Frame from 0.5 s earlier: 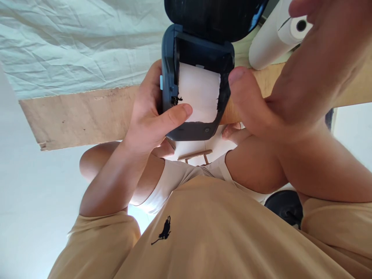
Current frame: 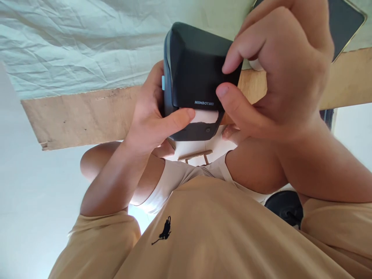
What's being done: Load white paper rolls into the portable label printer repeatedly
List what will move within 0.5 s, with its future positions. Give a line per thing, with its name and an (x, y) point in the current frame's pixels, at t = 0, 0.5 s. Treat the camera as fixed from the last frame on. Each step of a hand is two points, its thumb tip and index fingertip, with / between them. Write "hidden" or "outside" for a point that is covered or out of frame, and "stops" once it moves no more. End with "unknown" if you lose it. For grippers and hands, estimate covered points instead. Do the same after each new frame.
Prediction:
left hand: (212, 107)/(185, 79) (210, 100)/(192, 76)
right hand: (205, 91)/(199, 84) (206, 100)/(200, 40)

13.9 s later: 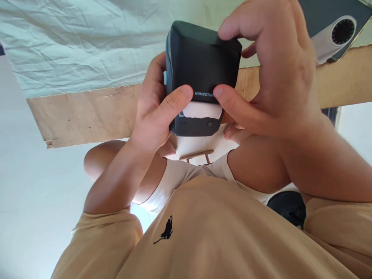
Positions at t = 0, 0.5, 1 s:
left hand: (221, 85)/(187, 68) (230, 83)/(190, 66) (230, 76)/(191, 74)
right hand: (214, 99)/(212, 43) (211, 87)/(199, 41) (210, 95)/(200, 27)

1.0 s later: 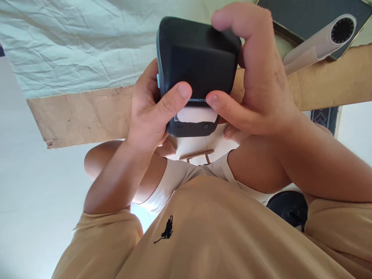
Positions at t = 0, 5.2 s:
left hand: (226, 76)/(189, 74) (160, 39)/(170, 90)
right hand: (207, 95)/(198, 27) (204, 108)/(203, 24)

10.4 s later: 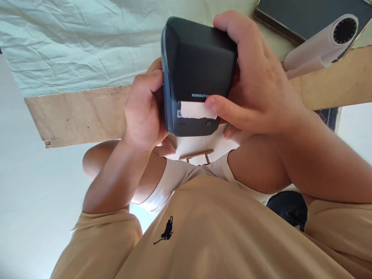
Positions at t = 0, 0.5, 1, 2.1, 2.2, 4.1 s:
black portable label printer: (198, 76) (197, 76) (187, 65) (191, 61) (192, 60) hidden
white paper roll with narrow core: (196, 110) (197, 110) (194, 103) (198, 102) (199, 102) (201, 88)
right hand: (207, 102)/(205, 24) (205, 102)/(202, 26) (199, 95)/(201, 28) (204, 105)/(198, 50) (204, 104)/(198, 52) (216, 92)/(204, 65)

